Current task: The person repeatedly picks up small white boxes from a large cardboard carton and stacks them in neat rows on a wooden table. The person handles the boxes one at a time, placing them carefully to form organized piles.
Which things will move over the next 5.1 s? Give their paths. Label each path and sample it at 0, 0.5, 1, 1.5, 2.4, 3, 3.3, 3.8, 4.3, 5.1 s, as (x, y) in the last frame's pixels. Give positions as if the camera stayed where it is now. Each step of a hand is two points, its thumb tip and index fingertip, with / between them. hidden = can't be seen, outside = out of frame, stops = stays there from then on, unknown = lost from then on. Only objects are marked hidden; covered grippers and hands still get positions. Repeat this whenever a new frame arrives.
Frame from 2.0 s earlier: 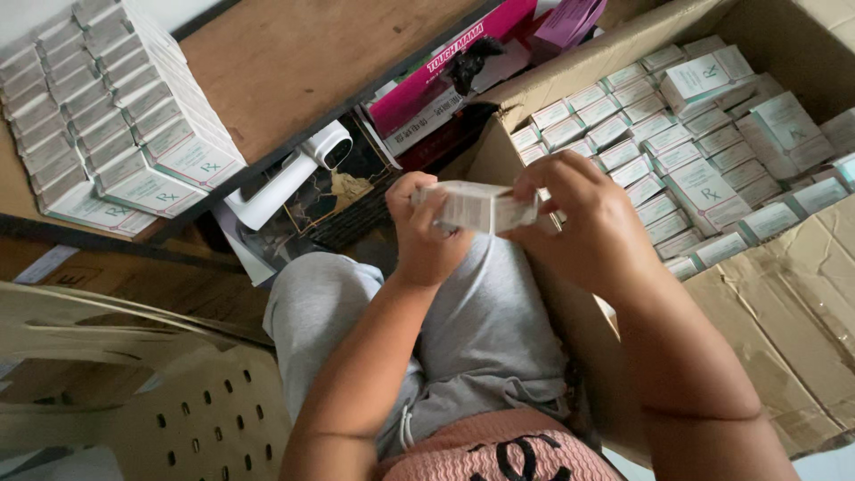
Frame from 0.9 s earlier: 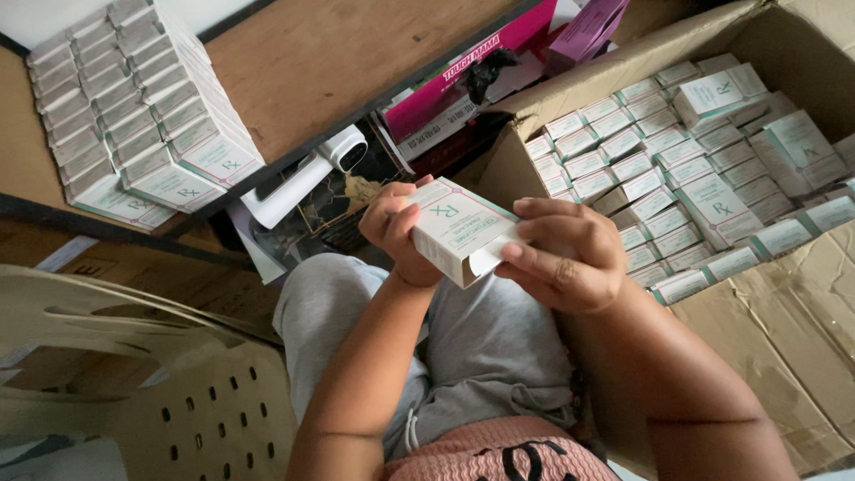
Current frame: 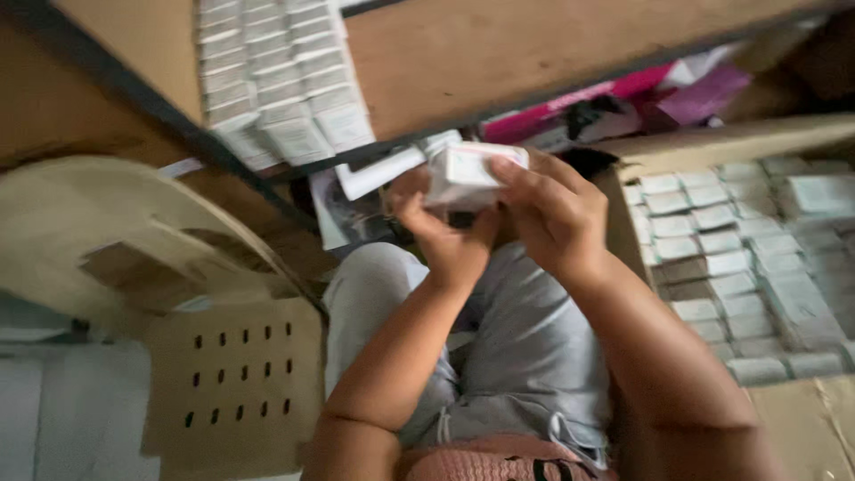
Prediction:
small white Rx box: (474, 174) (425, 70) (397, 83) (397, 100) stops
small white Rx box: hidden hidden hidden hidden (655, 258) (623, 270) (615, 240) (628, 269) (610, 244) (602, 231)
left hand: (488, 203)/(423, 179) (388, 172)/(318, 162) (394, 166)/(327, 158) (579, 252)/(581, 235) (651, 282)/(666, 211) (610, 287)/(605, 244) (614, 274)/(619, 202) (618, 287)/(628, 220) (605, 270)/(607, 201) (606, 264)/(595, 195)
right hand: (509, 180)/(503, 157) (457, 52)/(440, 45) (429, 89)/(401, 57) (588, 250)/(591, 242) (703, 247)/(701, 216) (664, 304)/(663, 257) (653, 273)/(656, 243) (703, 287)/(678, 245) (669, 258)/(669, 234) (618, 266)/(657, 216)

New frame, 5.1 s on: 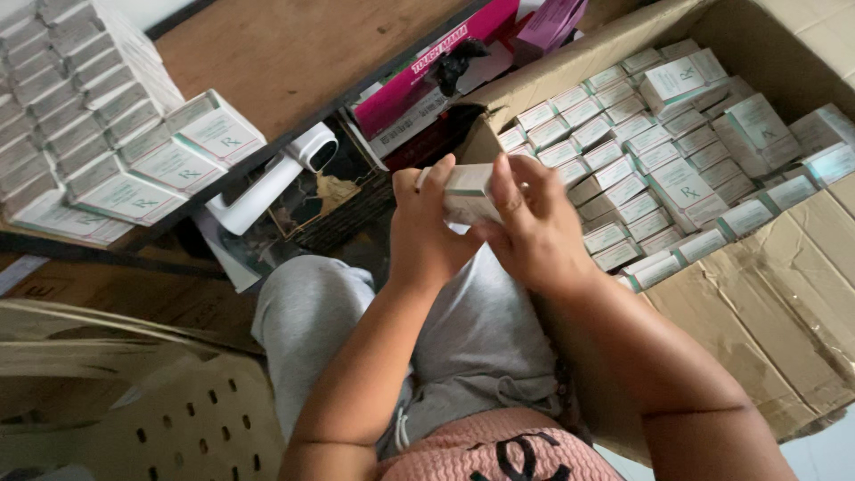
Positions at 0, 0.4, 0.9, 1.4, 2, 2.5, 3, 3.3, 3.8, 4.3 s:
small white Rx box: (468, 192) (353, 161) (237, 106) (232, 99) (247, 122) stops
small white Rx box: hidden hidden hidden hidden hidden hidden (618, 250) (618, 223) (541, 220) (549, 230)
left hand: (489, 221)/(448, 159) (409, 190)/(340, 151) (325, 191)/(236, 179) (316, 193)/(251, 181) (323, 194)/(269, 186) (512, 212)/(498, 215) (559, 236)/(547, 235) (558, 237)/(550, 223) (538, 231)/(518, 179) (548, 269)/(531, 192)
right hand: (487, 225)/(496, 166) (371, 178)/(345, 143) (247, 109)/(212, 71) (249, 107)/(189, 56) (269, 137)/(202, 30) (596, 200)/(579, 188) (630, 276)/(612, 235) (611, 235)/(614, 211) (565, 222)/(543, 176) (562, 253)/(559, 202)

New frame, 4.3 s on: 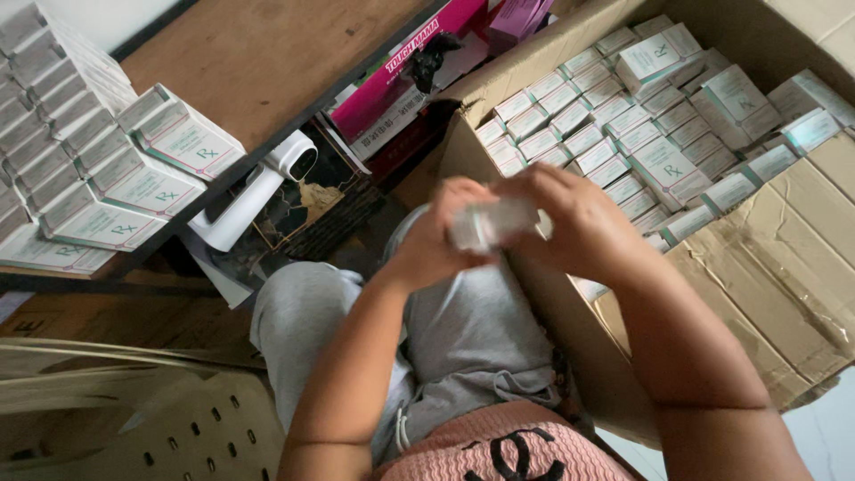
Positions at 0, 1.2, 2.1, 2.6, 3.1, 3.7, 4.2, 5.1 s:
small white Rx box: (492, 222) (478, 221) (330, 179) (215, 126) (200, 132) stops
left hand: (502, 260)/(480, 184) (496, 256)/(468, 189) (373, 195)/(300, 170) (299, 204)/(220, 194) (293, 201)/(239, 190) (538, 240)/(551, 214) (546, 263)/(561, 246) (543, 265)/(558, 249)
right hand: (511, 243)/(502, 192) (516, 230)/(497, 187) (356, 188)/(315, 149) (241, 122)/(201, 86) (244, 131)/(204, 52) (571, 235)/(562, 216) (576, 235)/(569, 224) (586, 227)/(567, 206)

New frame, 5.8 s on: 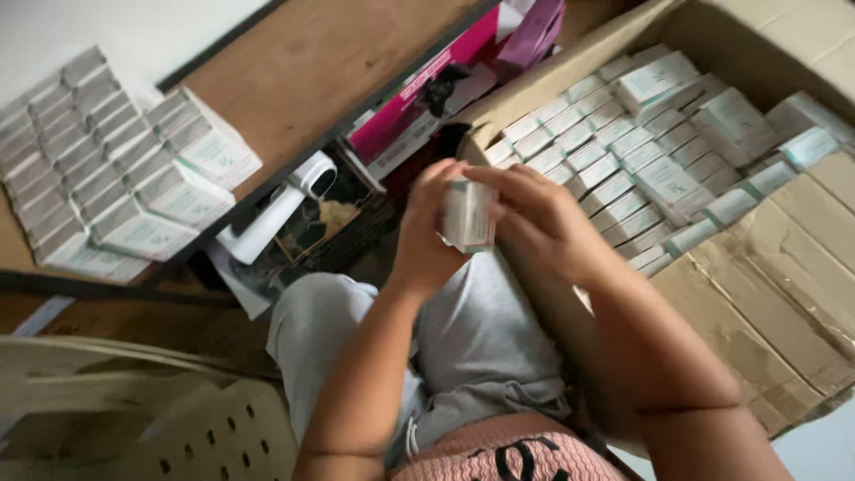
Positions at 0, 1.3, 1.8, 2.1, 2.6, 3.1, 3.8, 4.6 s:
small white Rx box: (468, 214) (454, 199) (440, 187) (424, 181) (441, 187) (435, 186) (326, 166) (216, 150)
left hand: (484, 226)/(455, 161) (469, 219)/(437, 167) (423, 207)/(422, 163) (406, 194)/(395, 154) (428, 202)/(413, 162) (450, 197)/(408, 166) (372, 184)/(286, 170) (314, 197)/(249, 191)
right hand: (484, 220)/(464, 170) (501, 202)/(493, 147) (462, 198)/(457, 191) (499, 166)/(491, 152) (468, 194)/(458, 185) (470, 196)/(467, 179) (353, 178)/(340, 151) (262, 152)/(225, 127)

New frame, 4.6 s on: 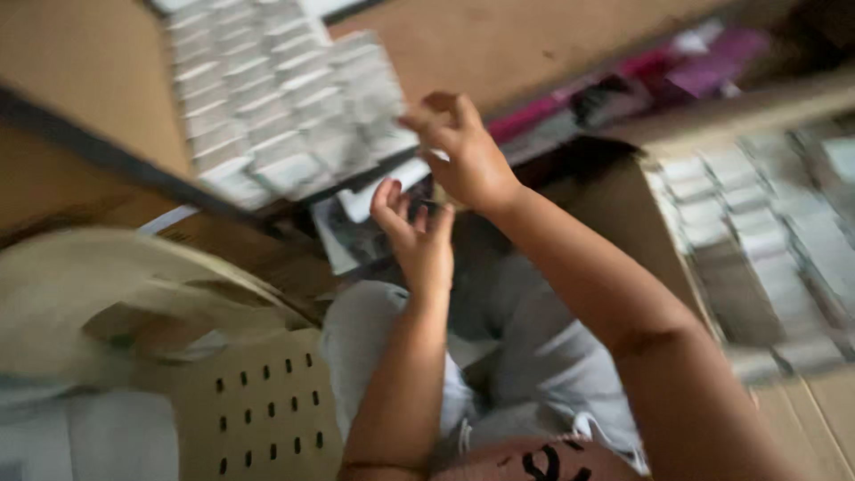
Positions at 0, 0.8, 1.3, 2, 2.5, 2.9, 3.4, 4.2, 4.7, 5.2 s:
small white Rx box: hidden (734, 248) (706, 292) (646, 272) (623, 272) (622, 266) (608, 256) (619, 255) (607, 259) (548, 242)
left hand: (451, 209)/(393, 183) (658, 317)/(666, 298) (669, 310)/(682, 232) (632, 283)/(616, 222) (586, 263)/(605, 231) (597, 272)/(587, 233) (568, 260)/(586, 222) (607, 273)/(579, 222) (598, 266)/(569, 229) (555, 246)/(502, 217)
right hand: (427, 154)/(408, 124) (692, 263)/(686, 243) (684, 293)/(730, 263) (622, 294)/(663, 265) (653, 292)/(658, 241) (656, 285)/(651, 255) (648, 259)/(644, 239) (654, 260)/(658, 238) (633, 269)/(643, 262) (566, 277)/(572, 245)

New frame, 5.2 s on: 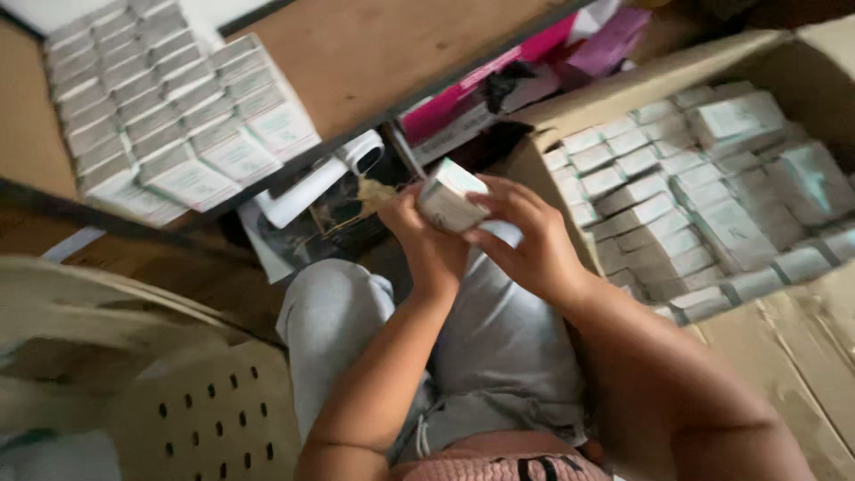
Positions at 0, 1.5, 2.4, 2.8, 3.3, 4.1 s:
small white Rx box: (452, 196) (299, 123) stops
small white Rx box: hidden hidden (567, 211) (559, 212) (524, 217) (525, 213)
left hand: (475, 204)/(418, 182) (510, 218)/(511, 187) (574, 253)/(550, 200) (545, 261)/(516, 192) (504, 226)/(519, 182) (513, 225)/(506, 188)
right hand: (476, 228)/(474, 196) (524, 195)/(524, 184) (592, 222)/(628, 178) (566, 230)/(589, 204) (553, 239)/(557, 201) (579, 216)/(585, 194)

